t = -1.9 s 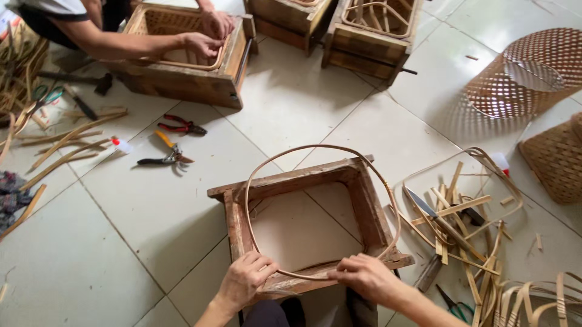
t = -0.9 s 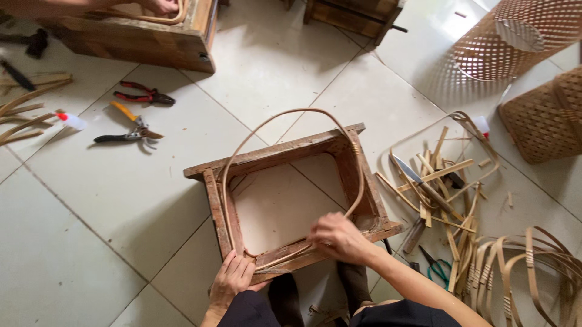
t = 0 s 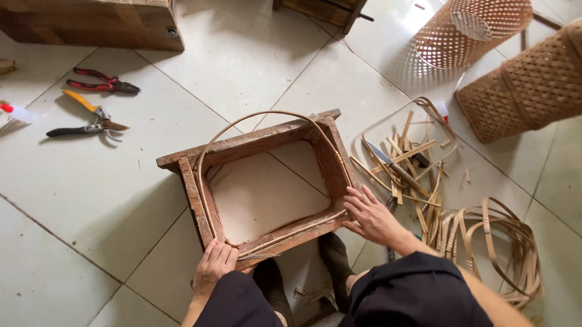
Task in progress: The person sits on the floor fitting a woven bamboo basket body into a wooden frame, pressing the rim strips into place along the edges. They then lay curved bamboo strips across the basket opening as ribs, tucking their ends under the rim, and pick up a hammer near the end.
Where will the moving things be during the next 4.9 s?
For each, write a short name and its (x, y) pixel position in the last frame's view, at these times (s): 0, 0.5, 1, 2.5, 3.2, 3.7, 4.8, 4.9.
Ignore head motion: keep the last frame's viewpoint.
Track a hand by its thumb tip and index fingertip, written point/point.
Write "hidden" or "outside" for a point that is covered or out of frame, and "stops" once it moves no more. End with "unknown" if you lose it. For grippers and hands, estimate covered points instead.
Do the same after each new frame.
thin bamboo rim hoop: (273, 184) (276, 189) (281, 187) (283, 195) (281, 193) (281, 199) (283, 194) (283, 194)
left hand: (249, 266)/(234, 252) (243, 261)/(239, 253) (259, 268)/(247, 250) (209, 179)/(193, 178) (272, 150)/(274, 146) (275, 167)/(270, 161) (281, 158)/(275, 156) (280, 156)/(275, 154)
right hand: (346, 222)/(347, 202) (354, 223)/(350, 208) (360, 227)/(366, 216) (290, 163)/(275, 155) (297, 152)/(283, 143) (330, 136)/(316, 115) (332, 135)/(342, 134) (337, 137)/(343, 136)

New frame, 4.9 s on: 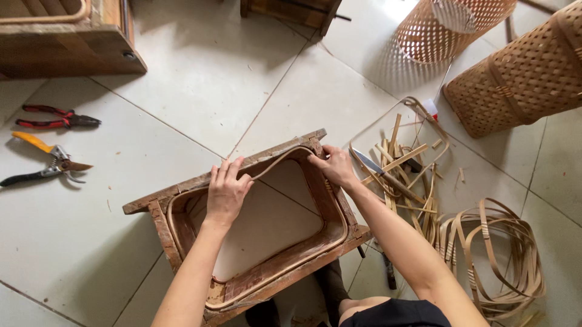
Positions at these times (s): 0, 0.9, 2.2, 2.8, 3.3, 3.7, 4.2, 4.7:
left hand: (251, 184)/(244, 182) (276, 177)/(249, 159) (271, 177)/(246, 164) (268, 171)/(248, 160) (174, 209)/(162, 201) (172, 207)/(166, 199) (181, 204)/(172, 195) (267, 175)/(240, 164)
right hand: (309, 157)/(318, 154) (334, 254)/(324, 229) (295, 274)/(285, 263) (276, 274)/(271, 269) (247, 180)/(241, 171) (243, 180)/(245, 175) (243, 178)/(240, 166) (273, 279)/(267, 273)

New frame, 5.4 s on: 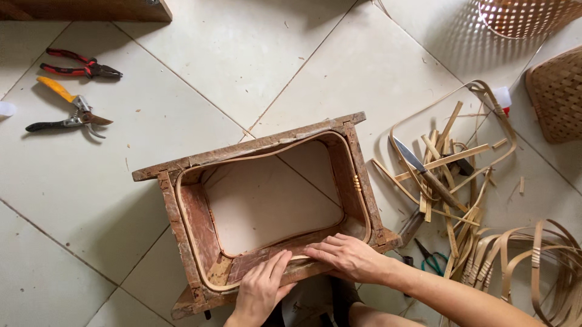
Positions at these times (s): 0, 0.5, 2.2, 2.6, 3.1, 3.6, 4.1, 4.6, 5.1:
thin bamboo rim hoop: (273, 211) (273, 209) (258, 211) stops
large woven bamboo band: hidden hidden outside outside hidden outside (259, 196) stops
coiled woven bamboo band: hidden hidden outside outside outside (109, 317) stops
left hand: (294, 288)/(285, 249) (291, 282)/(288, 257) outside outside unknown
right hand: (325, 274)/(307, 250) (318, 246)/(295, 232) (282, 167)/(278, 156) (317, 177)/(312, 167) (319, 185)/(314, 176) (401, 206)/(397, 193) (279, 128)/(265, 76) (264, 179)/(269, 166) (272, 186)/(274, 173)

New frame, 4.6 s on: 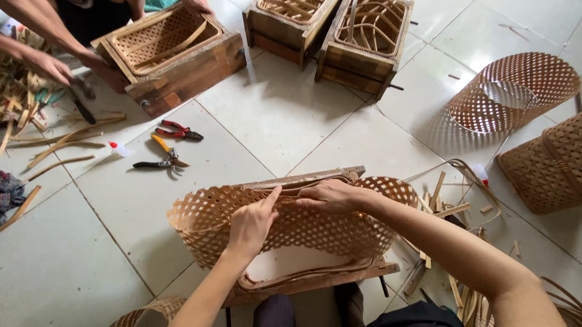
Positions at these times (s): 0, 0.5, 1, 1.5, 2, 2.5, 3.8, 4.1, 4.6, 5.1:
large woven bamboo band: (293, 223) (294, 222) (247, 220) (291, 241) (305, 235) (306, 240) (304, 234) (304, 239) (301, 244) (304, 244)
left hand: (275, 216)/(275, 188) (278, 211)/(278, 198) (91, 226)/(100, 201) (181, 242)/(192, 219) (235, 243)/(234, 218) (240, 241)/(236, 225) (287, 235)/(289, 230) (293, 239)/(294, 234) (312, 260)/(308, 246) (242, 210)/(237, 183)
right hand: (301, 207)/(303, 203) (306, 214)/(307, 206) (290, 214)/(281, 210) (308, 236)/(297, 228) (327, 224)/(310, 220) (318, 233)/(307, 228) (359, 219)/(363, 195) (370, 242)/(367, 226) (364, 246)/(357, 223) (340, 206)/(337, 191)

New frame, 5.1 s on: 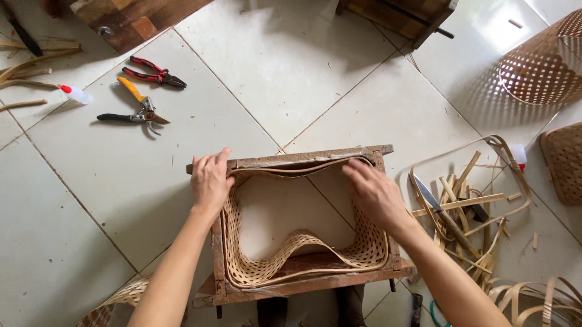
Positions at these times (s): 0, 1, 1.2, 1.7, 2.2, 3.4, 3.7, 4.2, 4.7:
left hand: (233, 179)/(227, 147) (308, 198)/(304, 186) (298, 180)/(299, 176) (294, 182)/(300, 174) (286, 181)/(287, 188) (319, 300)/(315, 259) (316, 300)/(313, 261) (241, 194)/(230, 159) (227, 187)/(219, 164)
right hand: (352, 185)/(350, 166) (362, 176)/(359, 142) (359, 179)/(361, 141) (363, 179)/(364, 140) (367, 177)/(367, 139) (300, 251)/(292, 252) (298, 251)/(289, 251) (292, 189)/(294, 180) (296, 188)/(298, 187)

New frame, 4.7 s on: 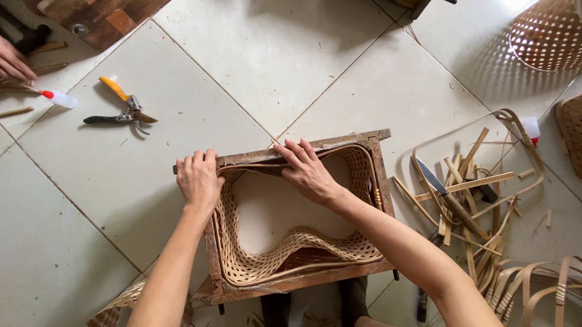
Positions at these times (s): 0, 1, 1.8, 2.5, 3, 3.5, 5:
left hand: (221, 180)/(211, 158) (320, 289)/(317, 250) (318, 293)/(319, 260) (320, 291)/(313, 250) (320, 292)/(317, 261) (315, 297)/(317, 269) (295, 174)/(290, 150)
right hand: (291, 177)/(293, 176) (303, 245)/(293, 245) (364, 147)/(353, 129) (301, 246)/(292, 247) (302, 254)/(292, 255) (297, 231)/(292, 223) (286, 174)/(283, 175)

